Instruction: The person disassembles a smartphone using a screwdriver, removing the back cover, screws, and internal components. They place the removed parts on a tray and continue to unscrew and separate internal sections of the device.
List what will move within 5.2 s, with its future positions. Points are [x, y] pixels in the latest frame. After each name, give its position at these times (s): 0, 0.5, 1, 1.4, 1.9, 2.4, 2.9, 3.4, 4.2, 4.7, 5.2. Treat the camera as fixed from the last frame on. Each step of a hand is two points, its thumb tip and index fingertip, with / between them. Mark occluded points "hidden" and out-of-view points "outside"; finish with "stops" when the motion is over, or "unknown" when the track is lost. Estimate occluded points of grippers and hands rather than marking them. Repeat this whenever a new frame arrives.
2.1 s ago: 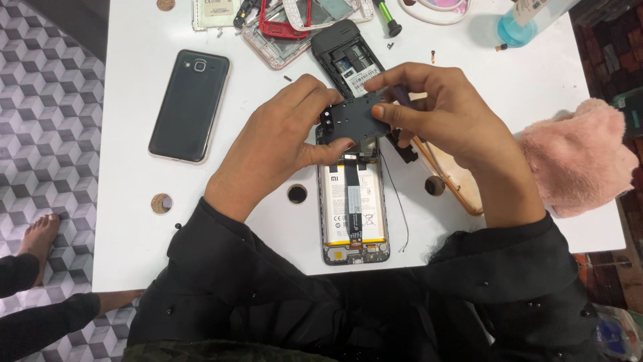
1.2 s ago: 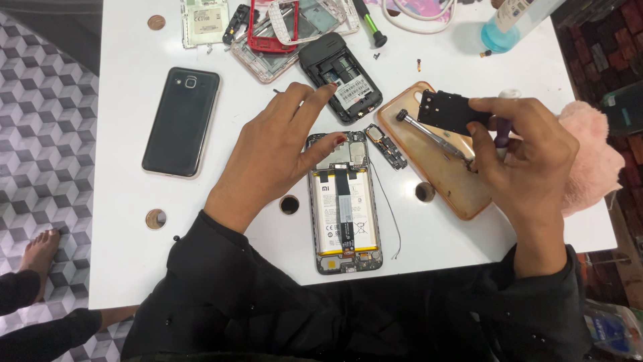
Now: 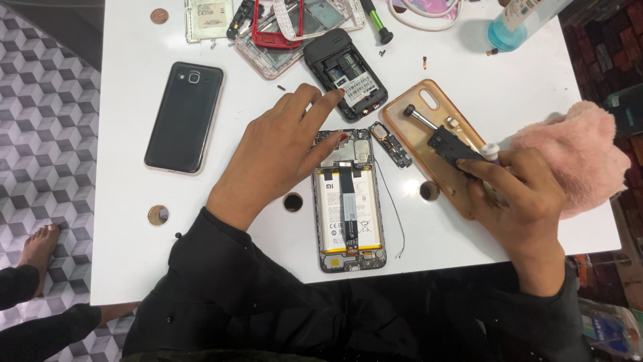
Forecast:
black motherboard cover plate: [455, 150] [460, 145] [498, 128] [487, 128] [441, 106] [354, 124] [336, 109] [281, 126] [259, 122] stops
purple screwdriver with white cap: [491, 164] [501, 167] [529, 179] [517, 183] [511, 131] [426, 123] [416, 118] [419, 121] [412, 135] [392, 156] [392, 161]
left hand: [340, 136]/[335, 94] [340, 138]/[334, 98] [339, 138]/[333, 101] [336, 138]/[331, 103] [316, 124]/[323, 103] [315, 119]/[335, 84] [312, 109]/[319, 95] [264, 102]/[268, 84] [297, 99]/[299, 92] [349, 184]/[339, 163] [344, 184]/[335, 163]
right hand: [476, 174]/[470, 159] [482, 170]/[477, 154] [512, 149]/[513, 139] [518, 144]/[515, 122] [475, 116]/[475, 107] [388, 110]/[389, 105] [380, 106]/[386, 101] [382, 102]/[383, 96] [381, 124]/[368, 114] [366, 175]/[362, 158] [362, 186]/[371, 168]

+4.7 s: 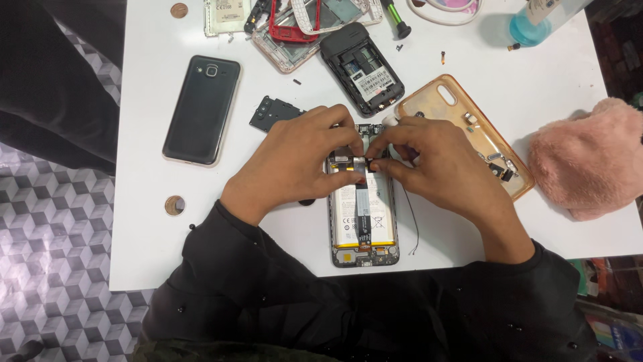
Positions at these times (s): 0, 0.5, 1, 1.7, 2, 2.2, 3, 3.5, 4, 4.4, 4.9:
purple screwdriver with white cap: [405, 151] [405, 155] [396, 154] [382, 151] [392, 121] [394, 120] [398, 120] [397, 115] [388, 114] [389, 114] [374, 124]
phone motherboard: [364, 141] [364, 141] [364, 141] [364, 141] [364, 141] [364, 141] [364, 141] [364, 141] [355, 143] [352, 137] [347, 136]
left hand: [361, 178]/[352, 156] [356, 178]/[348, 156] [368, 159]/[377, 146] [355, 179]/[361, 125] [348, 161]/[357, 133] [351, 159]/[356, 133] [337, 165]/[361, 130] [338, 159]/[362, 123] [332, 142]/[349, 123] [347, 151]/[345, 129] [342, 158]/[344, 128]
right hand: [379, 169]/[375, 153] [374, 180]/[384, 163] [377, 163]/[381, 148] [360, 227]/[375, 183] [372, 168]/[376, 150] [371, 166]/[371, 144] [366, 159]/[371, 136] [367, 153]/[371, 126] [363, 155]/[364, 125] [361, 159]/[364, 126] [359, 156]/[366, 148]

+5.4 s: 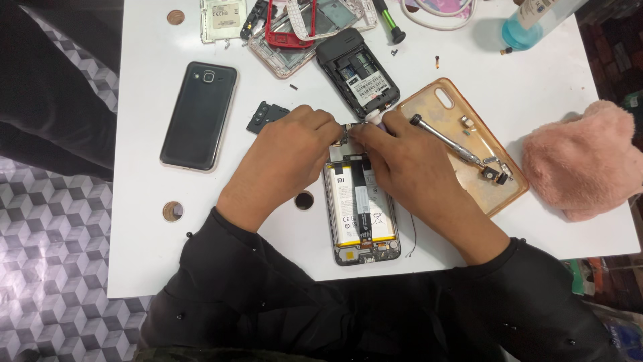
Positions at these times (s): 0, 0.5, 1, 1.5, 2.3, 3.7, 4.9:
purple screwdriver with white cap: [379, 122] [378, 122] [378, 122] [379, 122] [378, 122] [398, 130] [413, 71]
phone motherboard: [347, 142] [345, 143] [344, 144] [344, 144] [343, 143] [351, 136] [272, 88]
left hand: [324, 148]/[331, 140] [324, 146]/[331, 138] [333, 149]/[335, 135] [328, 147]/[334, 136] [326, 141]/[331, 137] [332, 132]/[339, 122] [263, 56]/[262, 46]
right hand: [364, 146]/[353, 133] [364, 147]/[353, 132] [357, 147]/[355, 134] [358, 146]/[356, 134] [356, 146]/[356, 135] [370, 139]/[367, 126] [387, 66]/[389, 8]

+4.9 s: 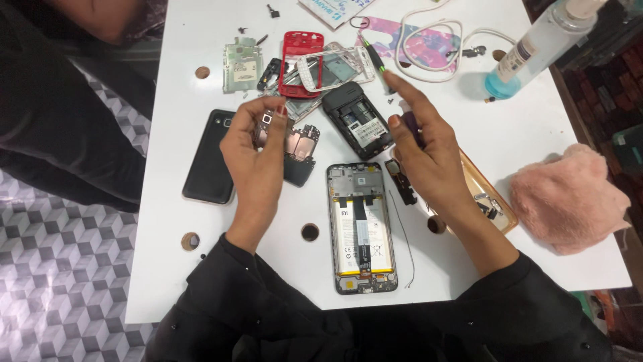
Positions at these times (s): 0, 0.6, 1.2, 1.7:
purple screwdriver with white cap: [411, 127] [382, 160] [382, 190] [380, 192]
phone motherboard: [290, 139] [308, 154] [319, 160] [296, 155]
left hand: [284, 114]/[283, 106] [302, 135]/[302, 128] [333, 163]/[335, 152] [352, 251]/[344, 195]
right hand: [388, 122]/[388, 78] [362, 163]/[361, 148] [360, 208]/[371, 198] [388, 253]/[369, 188]

